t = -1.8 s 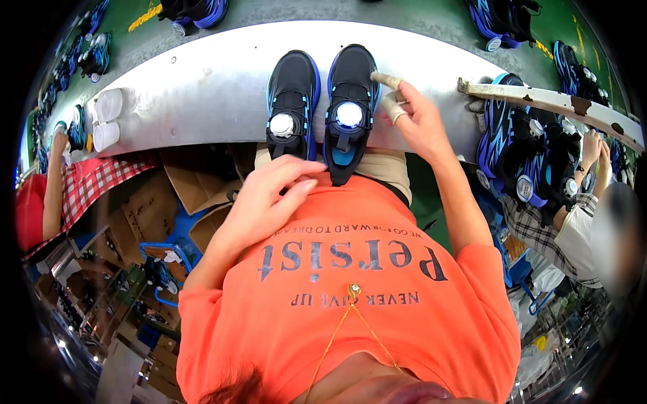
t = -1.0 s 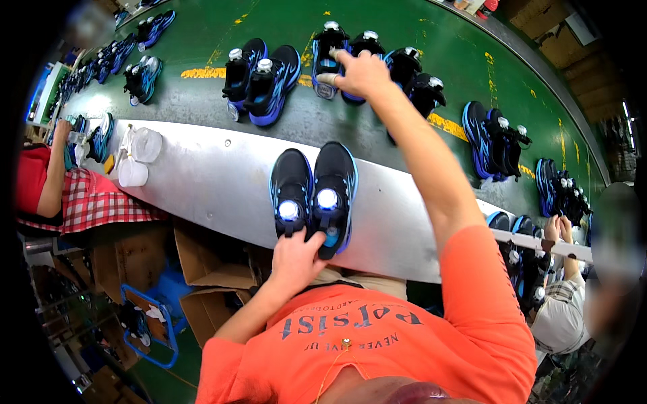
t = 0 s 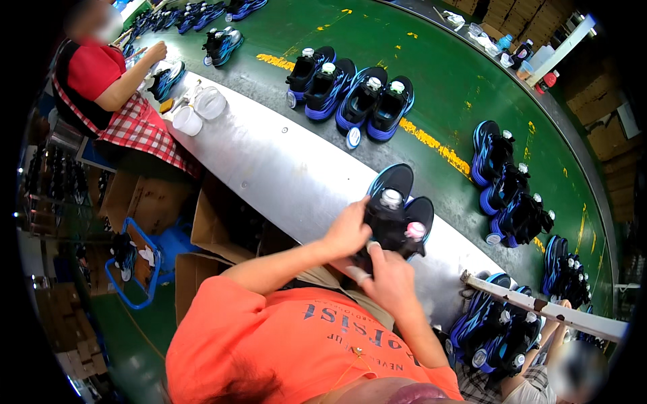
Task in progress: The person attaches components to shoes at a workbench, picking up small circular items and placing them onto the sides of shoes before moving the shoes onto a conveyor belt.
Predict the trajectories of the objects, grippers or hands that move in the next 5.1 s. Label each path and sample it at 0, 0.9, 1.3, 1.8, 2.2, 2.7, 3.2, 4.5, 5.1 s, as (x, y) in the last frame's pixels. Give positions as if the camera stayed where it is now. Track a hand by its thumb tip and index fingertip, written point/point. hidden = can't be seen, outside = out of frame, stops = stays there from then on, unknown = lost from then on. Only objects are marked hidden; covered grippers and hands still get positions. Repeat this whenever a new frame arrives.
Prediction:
black and blue dial sneaker: (387, 199) (385, 217) (385, 217) (385, 217) (385, 217) (385, 225) (402, 238) (408, 255) (415, 265)
black and blue dial sneaker: (414, 226) (405, 262) (405, 265) (402, 267) (401, 279) (401, 284) (401, 284) (420, 288) (429, 293)
left hand: (369, 223)/(369, 197) (384, 248)/(382, 242) (394, 269)/(384, 266) (395, 277)/(391, 281) (389, 281)/(387, 282) (371, 207)/(370, 201) (382, 217)/(375, 216) (392, 265)/(387, 263) (420, 285)/(421, 281)
right hand: (359, 268)/(374, 246) (396, 273)/(401, 243) (403, 276)/(405, 253) (406, 268)/(409, 241) (412, 263)/(414, 239) (395, 235)/(387, 202) (403, 251)/(401, 227) (423, 290)/(421, 269) (420, 302)/(428, 284)

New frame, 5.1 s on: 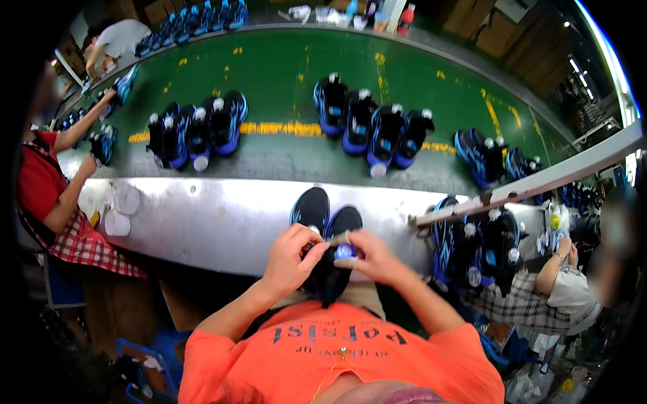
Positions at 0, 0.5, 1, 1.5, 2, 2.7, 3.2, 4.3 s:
black and blue dial sneaker: (308, 222) (308, 222) (308, 222) (308, 222) (303, 233) (301, 247) stops
left hand: (321, 249)/(321, 246) (332, 276)/(339, 277) (334, 276)/(343, 278) (334, 276)/(344, 278) (309, 234)/(310, 223) (310, 252)/(309, 234) (312, 251)/(308, 224) (306, 262)/(307, 246)
right hand: (338, 265)/(334, 245) (337, 264)/(330, 246) (337, 268)/(333, 249) (340, 269)/(335, 249) (314, 199)/(313, 182) (285, 207)/(283, 192) (285, 206)/(281, 194) (289, 209)/(285, 195)

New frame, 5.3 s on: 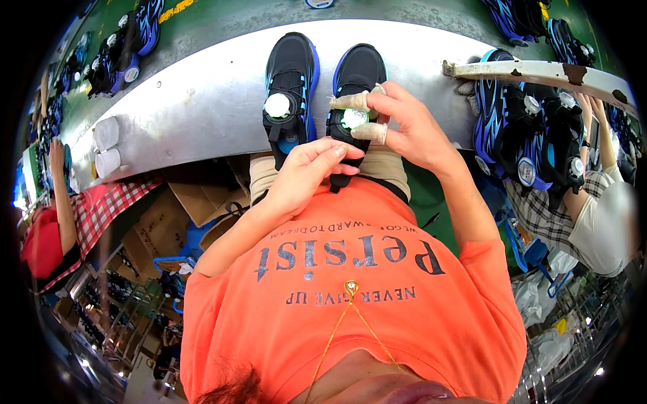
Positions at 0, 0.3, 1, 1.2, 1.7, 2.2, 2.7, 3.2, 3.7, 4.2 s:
black and blue dial sneaker: (289, 99) (289, 99) (289, 99) (289, 99) (289, 99) (289, 99) (285, 89) (176, 46) (135, 38) (135, 38)
black and blue dial sneaker: (354, 111) (354, 112) (353, 108) (352, 109) (351, 111) (353, 110) (349, 107) (226, 31) (162, 13) (162, 13)
black and blue dial sneaker: hidden hidden hidden hidden hidden hidden outside outside outside (268, 49)
black and blue dial sneaker: hidden hidden hidden hidden hidden hidden outside outside outside (308, 84)
left hand: (342, 148)/(356, 155) (342, 149)/(355, 157) (346, 136)/(363, 137) (346, 134)/(363, 136) (346, 134)/(363, 137) (349, 134)/(364, 136) (347, 172)/(347, 147) (231, 45)/(225, 58) outside (275, 123)/(283, 94)
right hand: (361, 133)/(350, 103) (361, 131)/(351, 102) (352, 132)/(344, 104) (354, 133)/(345, 107) (361, 138)/(348, 114) (365, 127)/(355, 102) (357, 65)/(352, 31) outside (392, 44)/(386, 28) (361, 87)/(323, 61)

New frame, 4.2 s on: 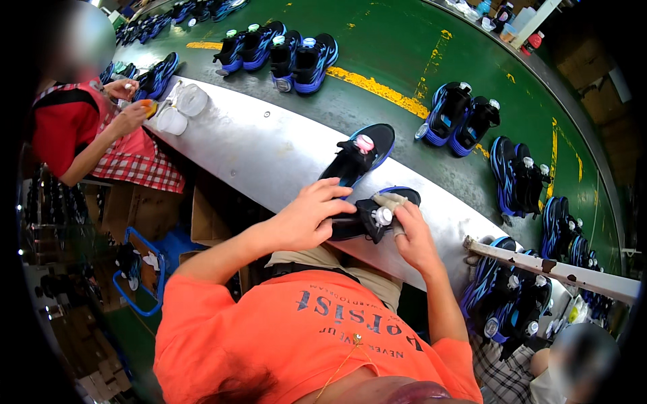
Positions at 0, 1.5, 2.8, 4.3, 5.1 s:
black and blue dial sneaker: (359, 159) (359, 159) (340, 172) (342, 197) (339, 199)
black and blue dial sneaker: (374, 215) (389, 223) (373, 235) (367, 241) (367, 241)
left hand: (330, 224)/(349, 208) (371, 237)/(374, 244) (317, 167)/(325, 157) (316, 191)/(320, 199) (334, 216)/(332, 225)
right hand: (400, 231)/(388, 200) (380, 236)/(378, 201) (388, 207)/(381, 197) (364, 214)/(343, 193) (344, 207)/(329, 180)

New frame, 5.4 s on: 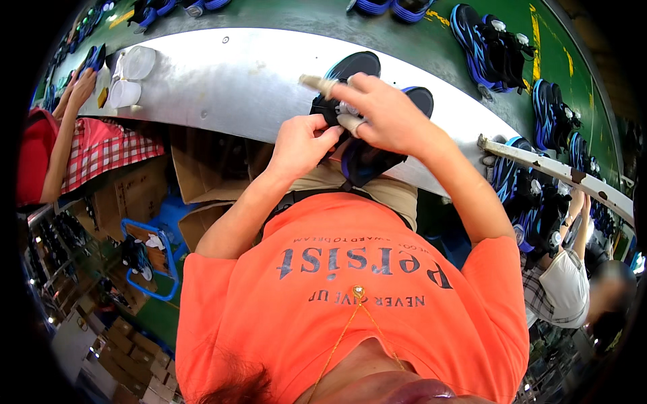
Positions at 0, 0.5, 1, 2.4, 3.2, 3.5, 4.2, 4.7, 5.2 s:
black and blue dial sneaker: (339, 101) (345, 109) (340, 119) (340, 119) (340, 119) (340, 119) (341, 106) (335, 123) (336, 127)
black and blue dial sneaker: (382, 146) (388, 139) (394, 145) (401, 148) (393, 146) stops
left hand: (339, 128)/(333, 138) (355, 116)/(359, 100) (380, 164)/(384, 168) (389, 172)/(400, 174) (389, 169)/(394, 174) (388, 172)/(396, 174) (350, 121)/(348, 98) (345, 134)/(352, 109) (341, 144)/(356, 110)
right hand: (342, 111)/(318, 82) (391, 157)/(383, 132) (398, 158)/(388, 131) (397, 166)/(402, 143) (394, 166)/(387, 145) (394, 170)/(391, 144) (371, 71)/(375, 51) (324, 65)/(319, 58) (326, 70)/(320, 61)

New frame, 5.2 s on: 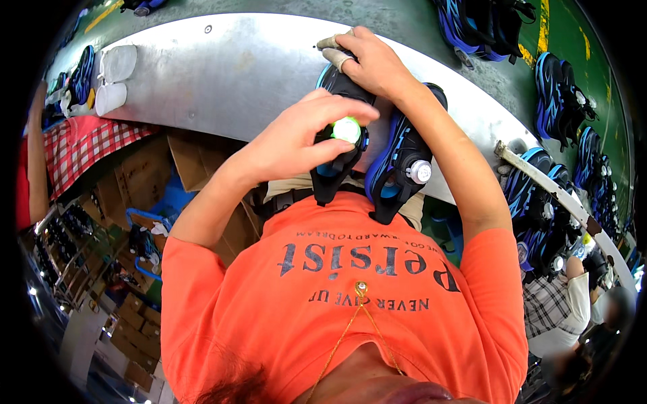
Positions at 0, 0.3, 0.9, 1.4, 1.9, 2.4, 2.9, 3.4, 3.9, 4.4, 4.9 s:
black and blue dial sneaker: (342, 131) (343, 131) (341, 133) (341, 133) (335, 133) (347, 118) (371, 70) outside stops
black and blue dial sneaker: (404, 157) (404, 157) (404, 157) (404, 157) (404, 157) (404, 157) (414, 104) outside stops
black and blue dial sneaker: hidden hidden hidden hidden hidden outside outside outside (306, 93) stops
black and blue dial sneaker: hidden hidden hidden hidden hidden outside outside outside (385, 142) (412, 176) (418, 203)
black and blue dial sneaker: (463, 28) (463, 28) (463, 28) (463, 28) (463, 28) outside outside stops
black and blue dial sneaker: (502, 28) (502, 28) (502, 28) (502, 28) (502, 28) (525, 10) stops
left hand: (347, 152)/(367, 113) (349, 154)/(367, 122) (343, 159)/(358, 138) (356, 152)/(352, 130) (353, 158)/(354, 145) (339, 198)/(346, 184) (353, 75)/(337, 48) outside (311, 165)/(313, 139) (360, 123)/(357, 110) (381, 158)/(369, 155)
right hand: (333, 56)/(327, 44) (333, 58)/(327, 44) (337, 60)/(331, 45) (340, 61)/(333, 44) (334, 61)/(330, 46) (463, 14)/(462, 5) (441, 96)/(446, 75) (424, 131)/(418, 117) (426, 121)/(418, 98) (398, 135)/(384, 84) (400, 147)/(390, 124)

